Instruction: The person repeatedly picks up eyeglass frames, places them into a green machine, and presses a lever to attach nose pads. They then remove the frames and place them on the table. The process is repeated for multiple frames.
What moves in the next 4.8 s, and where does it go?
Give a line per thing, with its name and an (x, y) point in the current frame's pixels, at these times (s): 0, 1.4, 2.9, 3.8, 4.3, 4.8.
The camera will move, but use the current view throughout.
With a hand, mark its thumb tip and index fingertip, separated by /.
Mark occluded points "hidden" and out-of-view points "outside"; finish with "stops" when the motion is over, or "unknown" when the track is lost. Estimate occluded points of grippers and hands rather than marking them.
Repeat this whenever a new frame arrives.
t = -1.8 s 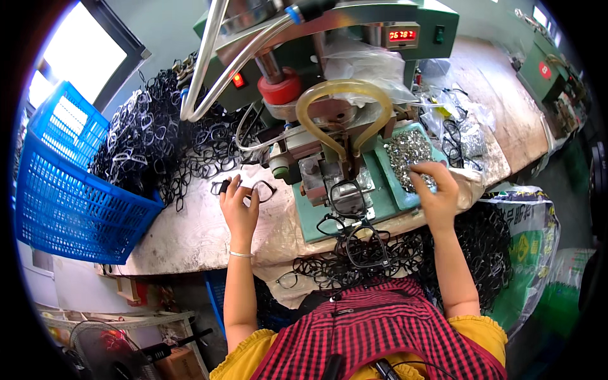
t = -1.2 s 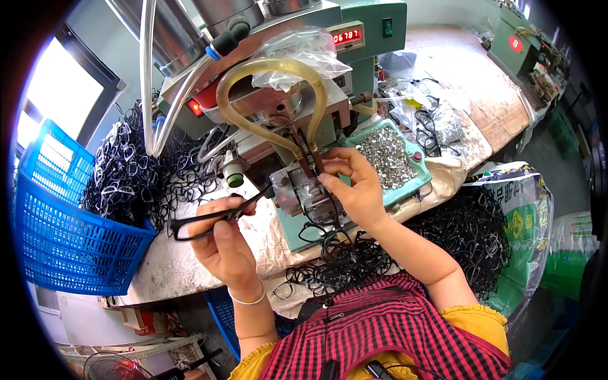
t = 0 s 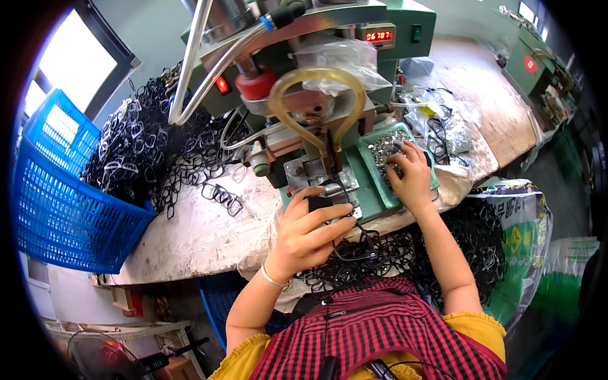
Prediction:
black eyeglass frame: (221, 198) (225, 193) (342, 222) (342, 222) (342, 222) hidden
black eyeglass frame: (226, 200) (226, 200) (226, 200) (231, 194) (245, 201) (346, 223)
left hand: (344, 228)/(352, 222) (217, 199)/(217, 189) (302, 257)/(303, 249) (233, 199)/(232, 191) (244, 209)/(246, 200) (341, 235)/(352, 220)
right hand: (389, 168)/(391, 162) (364, 168)/(362, 160) (404, 154)/(401, 148) (383, 176)/(381, 167) (338, 172)/(347, 148) (393, 166)/(394, 154)

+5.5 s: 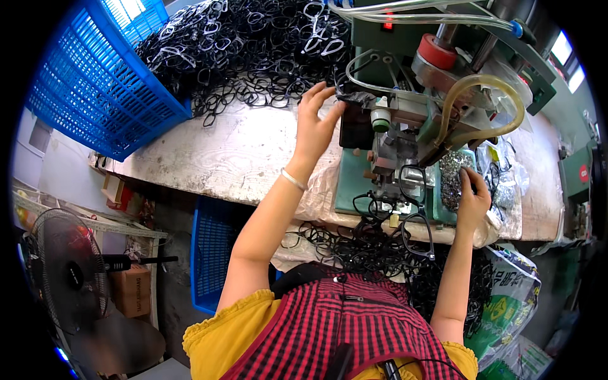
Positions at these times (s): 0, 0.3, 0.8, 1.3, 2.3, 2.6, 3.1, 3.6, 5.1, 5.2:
clear eyeglass frame: hidden (334, 96) (302, 116) (277, 117) (315, 107) (369, 222) (407, 215) (404, 217) hidden hidden
black eyeglass frame: hidden hidden hidden hidden hidden hidden hidden hidden (401, 196) (415, 198)
left hand: (339, 108)/(332, 91) (342, 91)/(339, 87) (314, 120)/(311, 112) (284, 118)/(294, 111) (365, 121)/(372, 109) (406, 231)/(411, 217) (402, 218)/(417, 210) (337, 142)/(333, 135) (421, 230)/(399, 207) (422, 260)/(415, 239)
right hand: (465, 175)/(465, 170) (463, 185)/(465, 178) (445, 174)/(449, 164) (421, 162)/(437, 139) (418, 164)/(437, 145) (431, 178)/(439, 157) (461, 180)/(462, 175) (464, 168)/(464, 161) (432, 179)/(442, 154) (444, 182)/(449, 169)

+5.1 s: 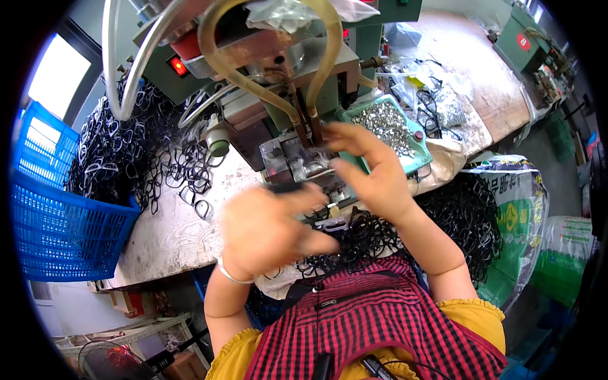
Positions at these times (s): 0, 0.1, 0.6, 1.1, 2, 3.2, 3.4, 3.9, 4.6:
black eyeglass frame: (299, 204) (324, 192) (330, 194) (332, 205) (332, 205) hidden hidden hidden hidden
black eyeglass frame: (195, 201) (195, 201) (195, 201) (195, 201) (217, 210) (335, 205) stops
left hand: (331, 229)/(293, 220) (364, 248)/(336, 237) (373, 238)/(348, 230) (257, 158)/(243, 154) (210, 200)/(211, 201) (332, 215)/(339, 203) (324, 215)/(329, 203) (255, 145)/(244, 143) (190, 172)/(192, 167)
right hand: (340, 159)/(337, 127) (366, 147)/(364, 132) (372, 143)/(371, 138) (380, 126)/(379, 120) (335, 143)/(340, 121) (391, 134)/(391, 129) (391, 127)/(389, 121) (374, 137)/(372, 129) (349, 142)/(349, 123)

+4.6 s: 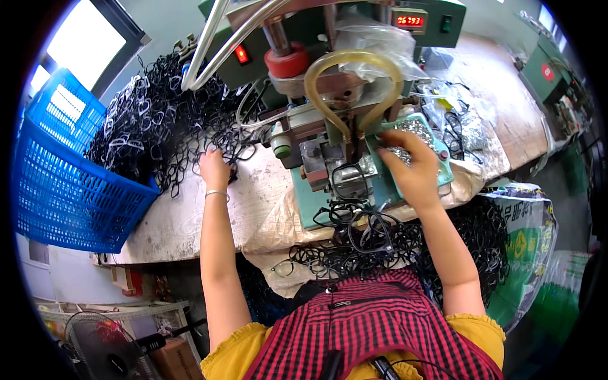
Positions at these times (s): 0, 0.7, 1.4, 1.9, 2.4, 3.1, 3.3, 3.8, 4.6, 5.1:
black eyeglass frame: (220, 160) (275, 221) (370, 206) (374, 206) (374, 206) hidden hidden hidden hidden hidden
black eyeglass frame: hidden (254, 173) (254, 173) (254, 173) (254, 173) (263, 172) (253, 199) (362, 206) stops
black eyeglass frame: hidden hidden hidden hidden hidden hidden hidden (239, 164) (239, 164) (261, 174)
left hand: (218, 161)/(221, 156) (270, 187)/(285, 193) (368, 188)/(388, 209) (298, 161)/(290, 157) (243, 176)/(244, 161) (226, 161)/(245, 154) (244, 182)/(278, 182) (368, 191)/(375, 205) (237, 163)/(233, 157) (264, 175)/(261, 173)
right hand: (384, 153)/(385, 136) (373, 165)/(378, 136) (426, 147)/(426, 143) (419, 136)/(417, 128) (443, 178)/(444, 171) (355, 158)/(366, 130) (370, 175)/(375, 144) (418, 152)/(421, 148) (414, 136)/(412, 130) (434, 174)/(435, 167)

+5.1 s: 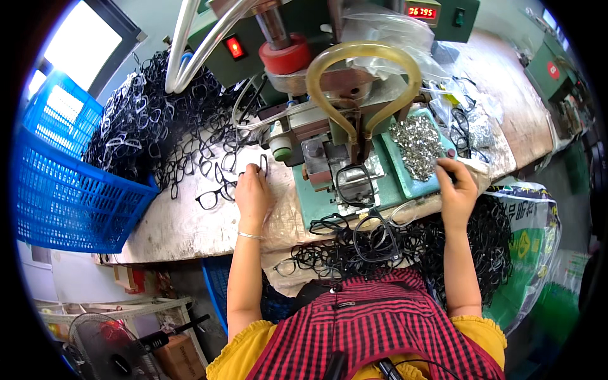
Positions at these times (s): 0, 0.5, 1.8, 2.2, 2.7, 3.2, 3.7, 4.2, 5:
black eyeglass frame: (258, 173) (249, 192) (354, 214) (354, 214) (354, 214) hidden hidden hidden hidden
black eyeglass frame: (218, 196) (218, 196) (218, 196) (213, 198) (255, 192) (246, 223) (365, 209) (359, 213) (365, 213)
black eyeglass frame: hidden hidden hidden hidden hidden hidden (238, 184) (238, 184) (225, 193)
left hand: (261, 174)/(258, 172) (231, 170)/(245, 174) (212, 193)/(209, 188) (204, 200)/(200, 198) (222, 180)/(230, 193) (214, 217)/(242, 176) (353, 187)/(371, 201) (326, 222)/(348, 202) (239, 189)/(217, 176)
right hand: (438, 170)/(440, 163) (366, 156)/(377, 131) (414, 149)/(417, 142) (431, 146)/(431, 141) (390, 148)/(389, 135) (360, 157)/(369, 123) (414, 152)/(418, 143) (417, 136)/(415, 130) (443, 173)/(442, 164)

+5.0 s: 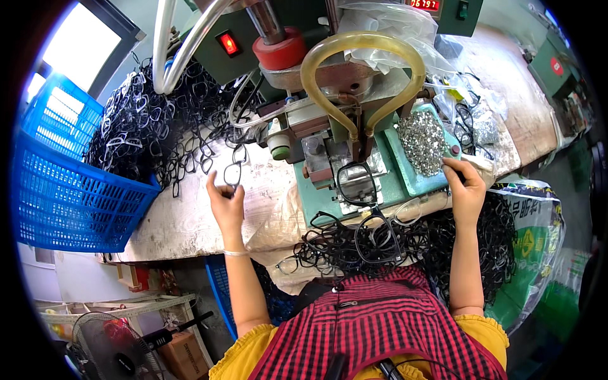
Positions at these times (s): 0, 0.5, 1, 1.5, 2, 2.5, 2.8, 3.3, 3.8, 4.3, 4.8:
black eyeglass frame: (226, 191) (250, 190) (301, 231) (368, 212) (365, 212) (365, 212) (365, 212) hidden hidden hidden hidden
black eyeglass frame: (236, 164) (236, 164) (236, 164) (236, 164) (236, 164) (251, 191) (256, 183) (262, 182) (256, 173) (368, 197) (380, 218)
left hand: (240, 187)/(218, 174) (250, 180)/(248, 184) (326, 223)/(328, 220) (366, 219)/(373, 209) (232, 204)/(228, 191) (246, 196)/(248, 198) (243, 174)/(256, 178) (226, 145)/(255, 160) (245, 133)/(258, 154) (398, 236)/(378, 242) (353, 348)/(344, 312)
right hand: (446, 170)/(445, 161) (370, 152)/(378, 125) (376, 158)/(374, 129) (402, 132)/(404, 127) (443, 140)/(442, 135) (443, 160)/(442, 153) (374, 150)/(379, 129) (361, 154)/(372, 124) (357, 154)/(367, 120) (415, 148)/(418, 137) (421, 134)/(422, 130)

